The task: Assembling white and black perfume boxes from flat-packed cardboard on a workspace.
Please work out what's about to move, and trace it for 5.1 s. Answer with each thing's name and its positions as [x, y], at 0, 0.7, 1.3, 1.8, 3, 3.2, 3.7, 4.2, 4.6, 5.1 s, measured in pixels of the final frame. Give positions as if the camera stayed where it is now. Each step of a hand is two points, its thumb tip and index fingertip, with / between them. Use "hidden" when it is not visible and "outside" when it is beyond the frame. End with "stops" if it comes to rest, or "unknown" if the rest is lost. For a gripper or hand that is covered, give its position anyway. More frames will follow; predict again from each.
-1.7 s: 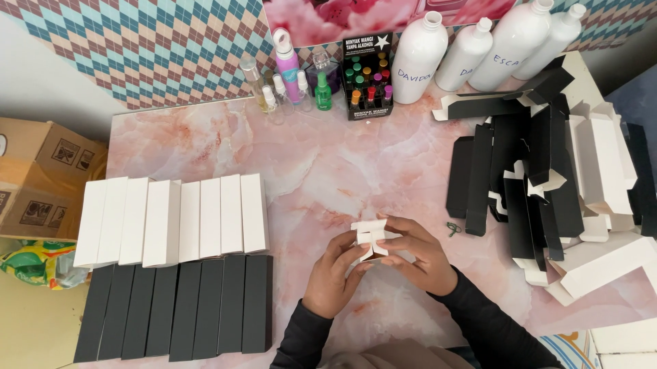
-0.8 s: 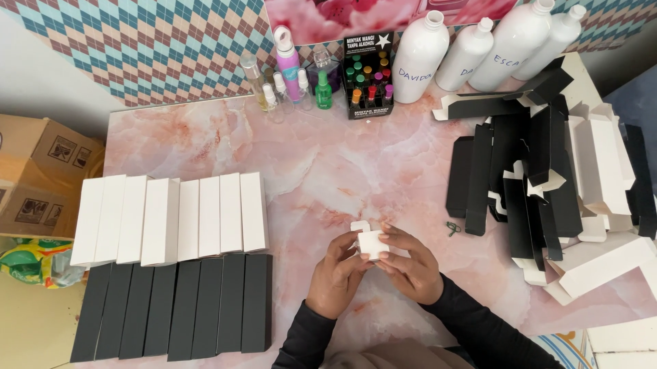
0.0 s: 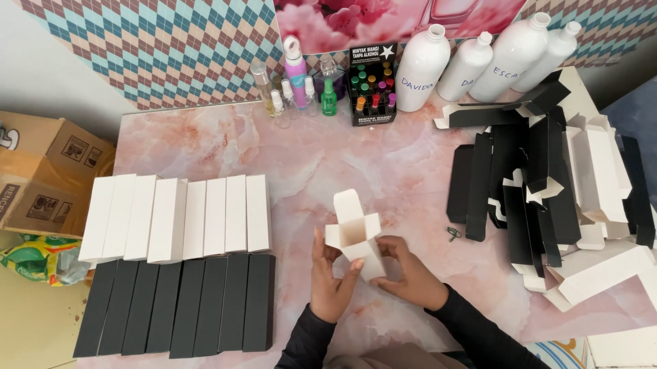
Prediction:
white cardboard perfume box: [360, 247] [373, 251] [374, 256] [374, 257] [370, 243] [373, 245] [374, 248] [375, 252] [375, 252] [372, 246]
left hand: [358, 262]/[316, 227] [372, 278]/[370, 259] [371, 272]/[367, 263] [371, 272]/[374, 265] [376, 289]/[362, 242] [377, 290]/[362, 252] [380, 294]/[361, 247] [379, 299]/[364, 250] [381, 301]/[363, 249] [375, 291]/[359, 243]
right hand: [371, 280]/[377, 240] [392, 274]/[379, 252] [388, 268]/[383, 263] [386, 270]/[382, 265] [384, 197]/[381, 204] [367, 245]/[374, 199] [376, 205]/[380, 208] [364, 263]/[370, 205] [370, 210]/[378, 205] [370, 246]/[372, 200]

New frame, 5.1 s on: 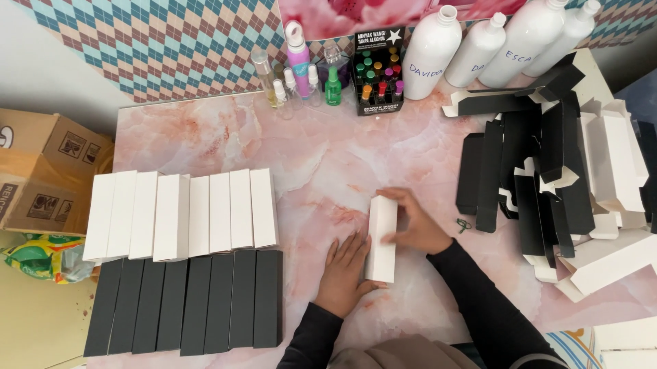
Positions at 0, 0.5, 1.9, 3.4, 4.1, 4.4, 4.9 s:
white cardboard perfume box: [382, 239] [383, 240] [386, 242] [239, 226] [186, 212] [186, 212] [188, 217]
left hand: [386, 284]/[369, 236] [387, 285]/[371, 239] [386, 288]/[374, 239] [247, 278]/[243, 258] [203, 258]/[188, 236] [202, 255]/[187, 234] [216, 264]/[203, 230]
right hand: [381, 239]/[382, 192] [378, 199]/[383, 187] [407, 191]/[406, 187] [242, 206]/[239, 178] [188, 196]/[186, 175] [188, 192]/[186, 173] [208, 260]/[200, 263]

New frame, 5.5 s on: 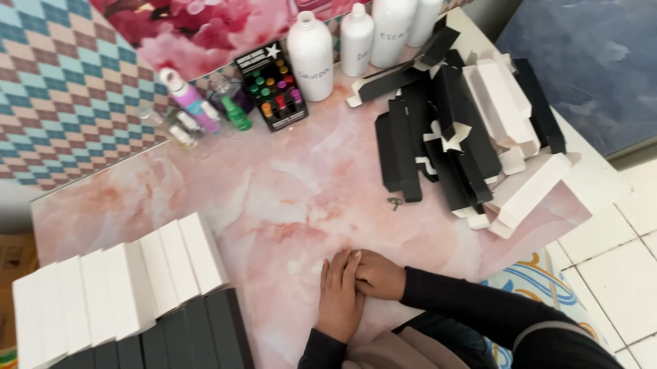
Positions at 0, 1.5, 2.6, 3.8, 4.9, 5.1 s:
white cardboard perfume box with open flaps: [505, 101] [509, 88] [311, 230] [325, 235] stops
left hand: [356, 282]/[359, 253] [542, 121]/[508, 104] [295, 228]/[286, 208] [320, 218]/[291, 190] [305, 210]/[293, 200] [295, 207]/[296, 202]
right hand: [345, 279]/[339, 282] [516, 121]/[521, 109] [329, 244]/[326, 221] [314, 202]/[317, 187] [311, 199]/[310, 195] [314, 200]/[314, 200]

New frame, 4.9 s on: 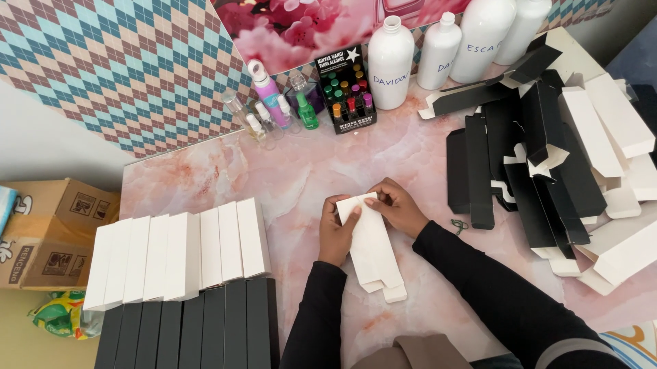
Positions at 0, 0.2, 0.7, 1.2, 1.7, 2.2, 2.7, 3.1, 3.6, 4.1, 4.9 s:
white cardboard perfume box with open flaps: [371, 244] [371, 244] [365, 244] [366, 244] [370, 241] [369, 241] [362, 195] [323, 189] [369, 220] [368, 227] [375, 237]
left hand: [358, 208]/[348, 197] [349, 204]/[350, 199] [340, 201]/[344, 197] [346, 202]/[346, 196] [357, 204]/[351, 193] [344, 202]/[347, 197] [326, 198]/[340, 183] [318, 194]/[323, 184] [359, 209]/[354, 194] [361, 211]/[338, 184] [350, 207]/[352, 198]
right hand: [366, 200]/[365, 196] [368, 203]/[368, 203] [363, 200]/[361, 194] [366, 201]/[363, 196] [370, 199]/[371, 187] [369, 199]/[371, 199] [390, 174]/[396, 176] [361, 233]/[360, 210] [369, 205]/[376, 171] [369, 193]/[369, 198] [366, 201]/[363, 204]

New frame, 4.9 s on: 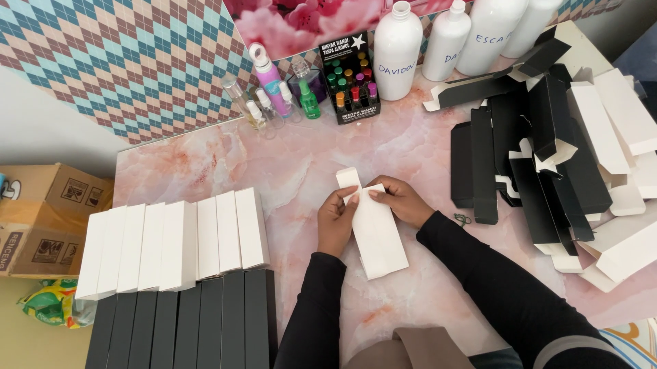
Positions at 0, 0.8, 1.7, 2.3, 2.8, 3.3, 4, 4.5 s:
white cardboard perfume box with open flaps: [377, 230] [379, 230] [386, 221] [382, 227] [381, 229] [381, 230] [381, 228] [376, 189]
left hand: [352, 199]/[353, 190] [358, 196]/[357, 194] [368, 206]/[379, 195] [365, 205]/[363, 194] [367, 208]/[357, 182] [369, 208]/[358, 182] [362, 207]/[353, 179] [360, 202]/[356, 184]
right hand: [368, 193]/[366, 196] [369, 194]/[375, 192] [382, 178]/[385, 181] [377, 185]/[381, 186] [375, 187]/[379, 188] [374, 188]/[378, 188] [374, 185]/[378, 187] [408, 157]/[409, 167]

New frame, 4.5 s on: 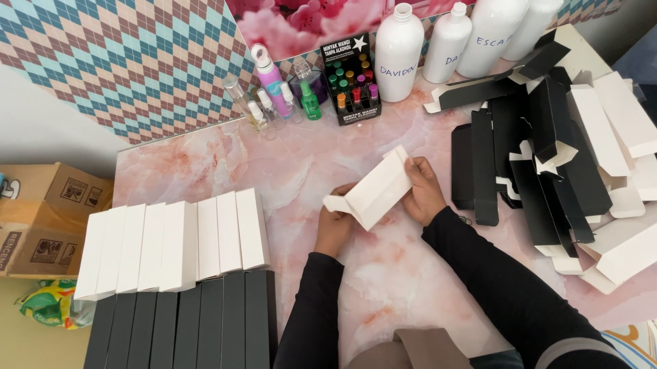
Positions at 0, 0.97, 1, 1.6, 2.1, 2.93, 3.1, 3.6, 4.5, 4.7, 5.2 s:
white cardboard perfume box with open flaps: [377, 191] [359, 209] [359, 209] [366, 221] [367, 228] [365, 228] [370, 228] [363, 222] [365, 215] [366, 212] [371, 184]
left hand: [361, 203]/[356, 185] [364, 197]/[349, 181] [361, 196]/[350, 181] [363, 201]/[346, 177] [355, 196]/[352, 185] [349, 193]/[346, 186] [362, 198]/[350, 186] [351, 195]/[336, 184] [351, 192]/[356, 180] [364, 198]/[363, 197] [368, 200]/[360, 185]
right hand: [409, 159]/[410, 169] [372, 193]/[373, 182] [372, 194]/[374, 179] [377, 189]/[377, 178] [375, 188]/[373, 192] [371, 191]/[374, 196] [373, 189]/[376, 190] [373, 189]/[372, 188] [369, 203]/[376, 185] [372, 195]/[384, 184] [382, 183]/[387, 181]

